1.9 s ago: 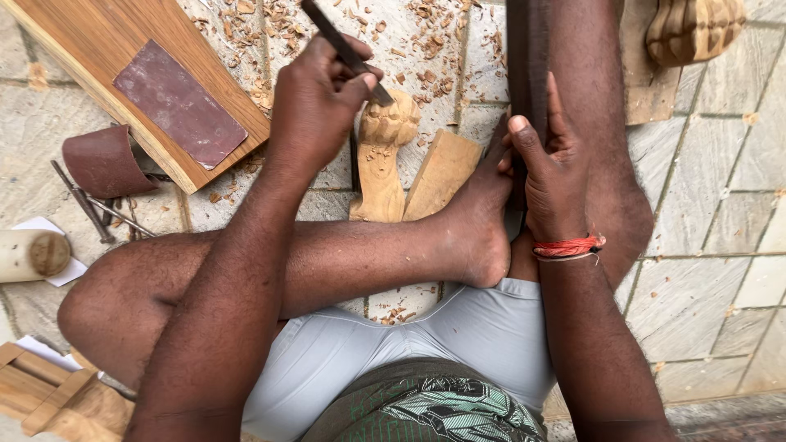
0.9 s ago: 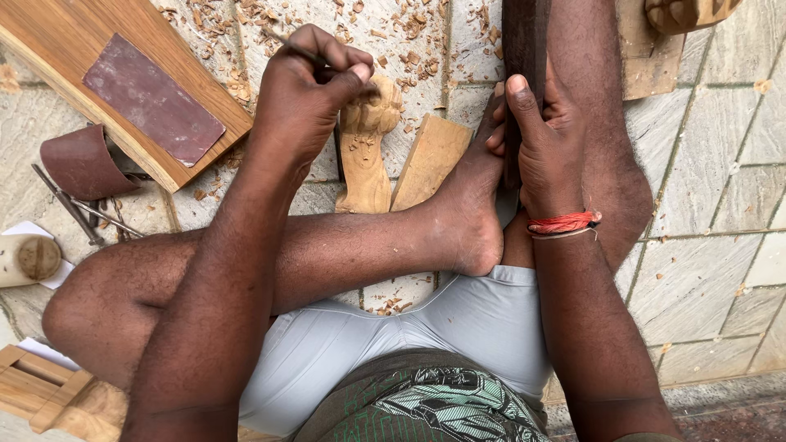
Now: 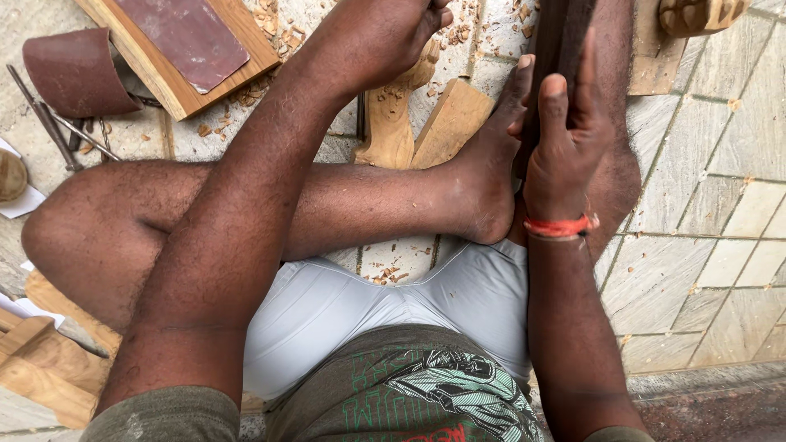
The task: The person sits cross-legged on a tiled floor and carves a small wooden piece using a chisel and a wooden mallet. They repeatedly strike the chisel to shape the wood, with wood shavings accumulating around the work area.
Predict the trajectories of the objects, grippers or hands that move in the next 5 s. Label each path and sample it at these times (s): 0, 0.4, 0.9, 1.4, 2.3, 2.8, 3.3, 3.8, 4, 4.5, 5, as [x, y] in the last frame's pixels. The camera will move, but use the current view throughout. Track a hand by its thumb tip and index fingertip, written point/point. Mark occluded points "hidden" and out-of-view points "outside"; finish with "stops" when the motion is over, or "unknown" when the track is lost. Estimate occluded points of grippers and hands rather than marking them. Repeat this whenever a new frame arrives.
dark wooden mallet bar: [562, 31] [527, 37] [510, 35] [510, 29] [720, 124] [709, 128] [698, 171] [703, 156] [705, 150] [708, 150] [713, 135]
thin dark steel chisel: hidden hidden hidden hidden [376, 85] [376, 85] [376, 85] [376, 85] [376, 85] [376, 85] [365, 56]
left hand: [443, 14]/[435, 17] [446, 20]/[434, 15] [450, 20]/[435, 16] [442, 22]/[430, 17] outside [389, 1]/outside [312, 66]/[314, 48] [304, 87]/[294, 81] [310, 88]/[293, 80] [354, 100]/[326, 94] [539, 110]/[516, 83]
right hand: [551, 86]/[588, 42] [517, 124]/[578, 55] [508, 118]/[556, 43] [520, 124]/[581, 55] [687, 192]/[645, 195] [689, 194]/[645, 195] [705, 204]/[653, 205] [700, 202]/[650, 204] [696, 199]/[648, 200] [697, 201]/[648, 203] [692, 197]/[646, 195]

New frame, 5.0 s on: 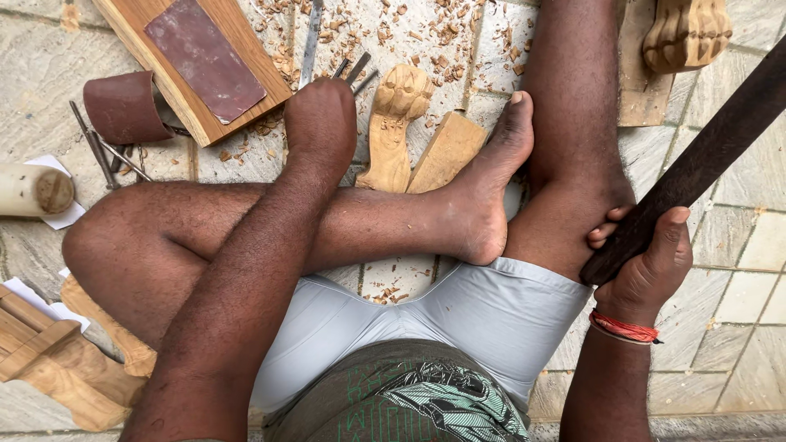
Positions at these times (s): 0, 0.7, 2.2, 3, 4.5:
dark wooden mallet bar: [700, 157] [616, 56] hidden hidden [546, 61]
thin dark steel chisel: [359, 88] [407, 31] [412, 28] hidden hidden
left hand: [522, 135]/[507, 110] [531, 197]/[513, 78] [554, 193]/[504, 62] [547, 192]/[503, 64] [542, 192]/[500, 62]
right hand: [683, 219]/[640, 216] [622, 114]/[587, 122] [566, 24]/[562, 31] [566, 32]/[565, 45] [537, 103]/[571, 45]

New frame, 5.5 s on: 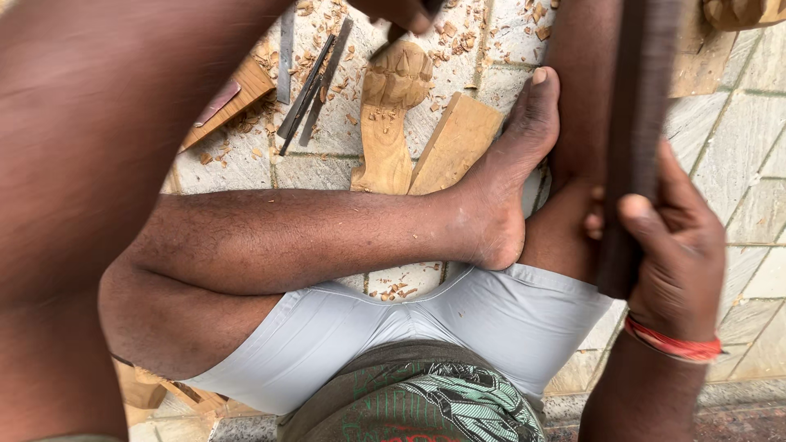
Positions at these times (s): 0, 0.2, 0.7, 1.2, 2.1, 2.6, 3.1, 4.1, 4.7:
dark wooden mallet bar: [641, 98] [715, 132] [771, 207] [773, 220] [777, 228] outside outside [589, 36] [601, 50]
wide flat steel chisel: [286, 52] [286, 52] [286, 52] [286, 52] [286, 52] [285, 26] [366, 8] [387, 18] [404, 24]
thin dark steel chisel: [399, 27] [350, 26] hidden hidden [361, 136] stops
left hand: [573, 236]/[530, 80] [564, 233]/[537, 92] [563, 160]/[552, 119] [565, 129]/[600, 179] [544, 133]/[558, 112] [587, 172]/[563, 100] [521, 108]/[557, 113] [547, 161]/[519, 71] [539, 227]/[510, 92]
right hand: [622, 203]/[645, 145] [656, 235]/[676, 191] [697, 244]/[690, 242] [702, 238]/[691, 237] [724, 240]/[711, 242] [737, 240]/[722, 244] [718, 230]/[712, 232] [552, 163]/[648, 52] [541, 188]/[639, 100]

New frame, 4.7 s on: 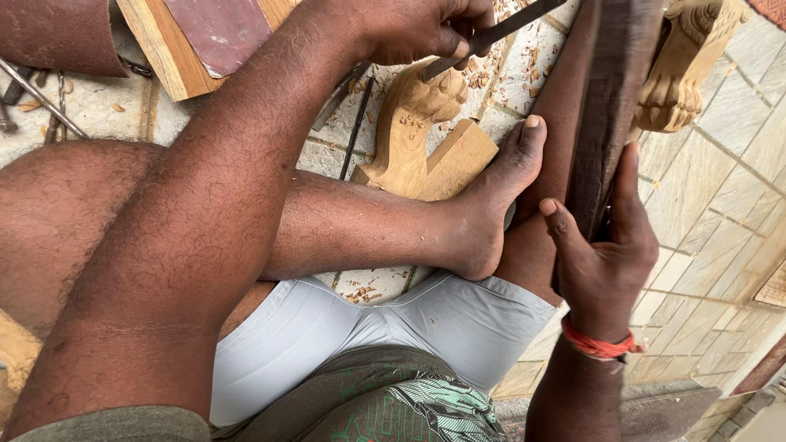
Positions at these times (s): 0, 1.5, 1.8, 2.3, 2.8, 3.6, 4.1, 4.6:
dark wooden mallet bar: [612, 104] [598, 117] [594, 121] [598, 168] [640, 223] [629, 209] hidden hidden
wide flat steel chisel: [491, 34] [484, 48] [442, 34] [434, 37] [396, 23] [372, 4] [397, 33] [407, 49]
left hand: [514, 235]/[521, 120] [515, 234]/[527, 122] [520, 235]/[524, 122] [516, 233]/[516, 132] [430, 41]/[428, 30] [442, 39]/[438, 25] [450, 34]/[443, 39] [449, 39]/[443, 47]
right hand: [541, 199]/[628, 145] [526, 213]/[612, 162] [529, 218]/[606, 166] [554, 241]/[605, 200] [593, 260]/[608, 241] [593, 246]/[624, 211] [572, 159]/[601, 112] [552, 147]/[576, 105]

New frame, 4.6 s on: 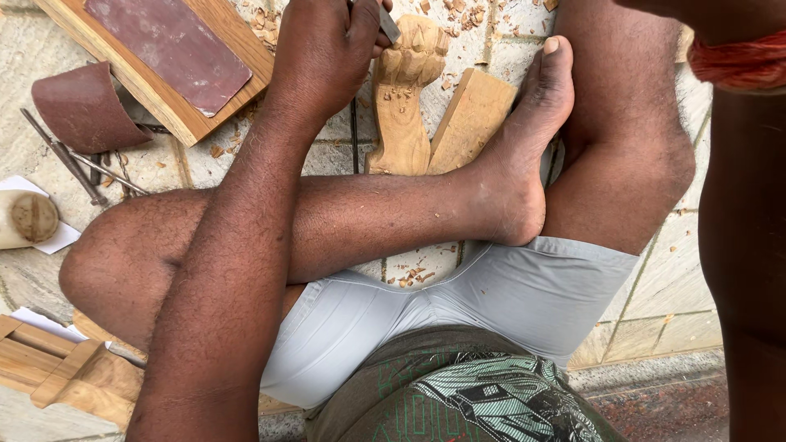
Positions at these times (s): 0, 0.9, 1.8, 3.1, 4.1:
wide flat steel chisel: [382, 18] [389, 27] hidden [389, 18] [396, 27]
left hand: outside/[378, 6] [380, 12]/[372, 12] [385, 15]/[372, 1] outside/[370, 1] [390, 9]/[387, 8]
right hand: [517, 62]/outside [539, 64]/outside [546, 73]/[555, 18] [590, 85]/[601, 49] [583, 46]/[589, 22]

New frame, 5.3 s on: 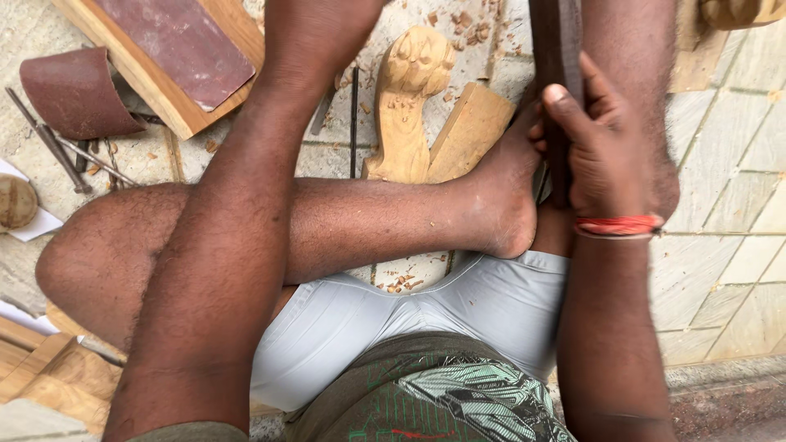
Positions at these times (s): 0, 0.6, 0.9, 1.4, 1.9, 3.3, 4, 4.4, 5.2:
dark wooden mallet bar: [556, 55] [635, 32] [669, 23] [681, 61] outside outside outside [739, 108] [678, 127]
wide flat steel chisel: hidden [384, 70] [408, 100] outside hidden hidden [437, 56] [378, 64] [446, 88]
small carved wooden lion-paw leg: [405, 104] [405, 104] [405, 104] outside outside outside [434, 35] [442, 58] [442, 58]
small flat light wooden block: [469, 131] [469, 131] [469, 131] [469, 131] [492, 131] [489, 205] stops
right hand: [551, 88]/[563, 43] [609, 61]/[583, 71] [637, 64]/[598, 84] [653, 86]/[614, 99] [758, 59]/[687, 73] outside/[768, 77] outside outside/[725, 87] [763, 92]/[697, 83]

